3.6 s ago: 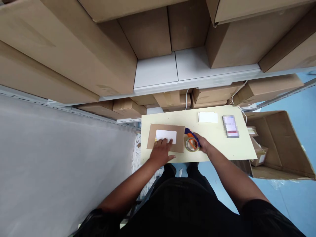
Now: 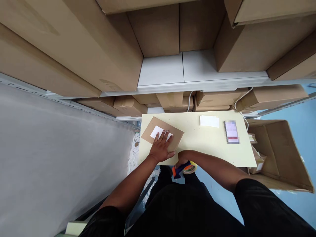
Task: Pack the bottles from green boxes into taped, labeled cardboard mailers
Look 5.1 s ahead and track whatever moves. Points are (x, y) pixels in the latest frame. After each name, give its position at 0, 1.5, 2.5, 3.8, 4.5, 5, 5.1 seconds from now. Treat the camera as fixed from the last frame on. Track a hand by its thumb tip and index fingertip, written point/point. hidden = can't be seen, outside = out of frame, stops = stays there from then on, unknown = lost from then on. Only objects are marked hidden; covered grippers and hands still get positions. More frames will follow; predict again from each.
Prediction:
flat brown cardboard mailer: (162, 136) (165, 141) (166, 145) (166, 145) (168, 140) (167, 138) (165, 136)
orange and blue tape dispenser: (184, 169) (205, 146) (205, 144) (176, 60) stops
left hand: (174, 152)/(173, 135) (149, 148)/(150, 142) (152, 158)/(151, 150) (151, 158)/(151, 148) (150, 148)/(149, 137) (158, 141)/(160, 135) (185, 141)/(186, 138)
right hand: (170, 153)/(176, 155) (180, 158)/(180, 147) (203, 151)/(205, 146) unknown

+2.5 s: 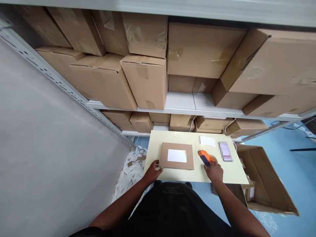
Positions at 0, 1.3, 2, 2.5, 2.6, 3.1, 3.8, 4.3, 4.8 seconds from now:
flat brown cardboard mailer: (177, 156) (177, 156) (177, 152) (178, 149) stops
orange and blue tape dispenser: (207, 159) (191, 96) stops
white adhesive label: (207, 141) (207, 141) (207, 141) (207, 141) (207, 141) (207, 141) (208, 139) (209, 137) (218, 138)
left hand: (163, 169)/(160, 162) (162, 168)/(160, 160) (163, 158)/(162, 148) (174, 149)/(176, 145) (195, 150)/(195, 149) (206, 141)/(207, 140) (206, 140)/(206, 141) (205, 137)/(206, 137) (218, 134)/(216, 129)

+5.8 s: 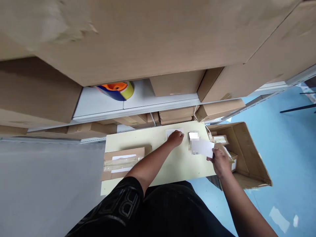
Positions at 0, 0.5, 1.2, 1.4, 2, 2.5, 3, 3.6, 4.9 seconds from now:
white adhesive label: (203, 147) (164, 152) (87, 186) (86, 190) (95, 192) (97, 192) (99, 193) (98, 196) (94, 194)
left hand: (182, 135)/(183, 136) (142, 157)/(143, 161) (40, 213)/(63, 204) (39, 220)/(61, 210) (49, 224)/(74, 212) (53, 223)/(78, 211) (63, 218)/(80, 211) (67, 221)/(71, 221) (68, 211)/(72, 210)
right hand: (212, 148)/(212, 150) (173, 151)/(174, 153) (78, 205)/(47, 202) (81, 208)/(45, 210) (92, 210)/(61, 211) (94, 210)/(64, 211) (95, 211)/(67, 210) (87, 218)/(69, 208) (82, 215)/(64, 206)

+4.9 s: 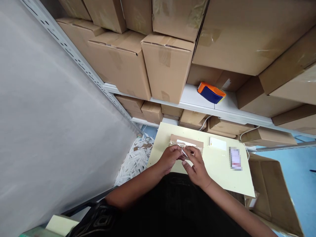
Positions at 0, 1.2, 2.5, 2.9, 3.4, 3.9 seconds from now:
white adhesive label: (184, 153) (185, 156) (193, 138) (183, 147) stops
left hand: (184, 153)/(183, 154) (185, 154)/(184, 156) (132, 158)/(130, 160) (170, 146)/(172, 152) (178, 150)/(176, 155) (176, 150)/(175, 148)
right hand: (184, 161)/(183, 148) (185, 159)/(183, 150) (200, 145)/(199, 148) (195, 158)/(194, 156) (195, 153)/(194, 153) (193, 155)/(191, 154)

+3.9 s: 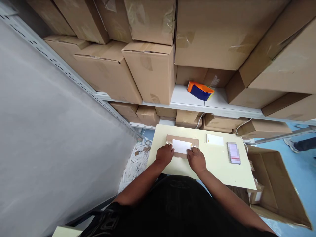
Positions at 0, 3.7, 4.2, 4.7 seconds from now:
white adhesive label: (181, 146) (286, 174) hidden hidden
left hand: (173, 150)/(171, 149) (278, 151)/(271, 151) (217, 171)/(215, 168) (158, 200)/(158, 195)
right hand: (189, 153)/(187, 153) outside/(305, 172) (254, 164)/(247, 161) (191, 168)/(190, 164)

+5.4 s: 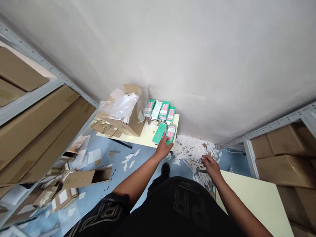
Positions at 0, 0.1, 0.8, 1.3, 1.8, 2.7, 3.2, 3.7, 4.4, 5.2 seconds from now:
green and pink bottle box: (159, 134) (159, 134) (160, 131) (162, 124) (205, 139) (256, 229) (286, 233) outside (282, 232) (278, 232)
left hand: (172, 144)/(171, 139) (166, 141)/(164, 135) (158, 141)/(156, 132) (157, 135)/(156, 123) (191, 144)/(196, 134) (256, 232)/(259, 223) (285, 227)/(279, 224) outside (285, 224)/(289, 227) (283, 235)/(284, 228)

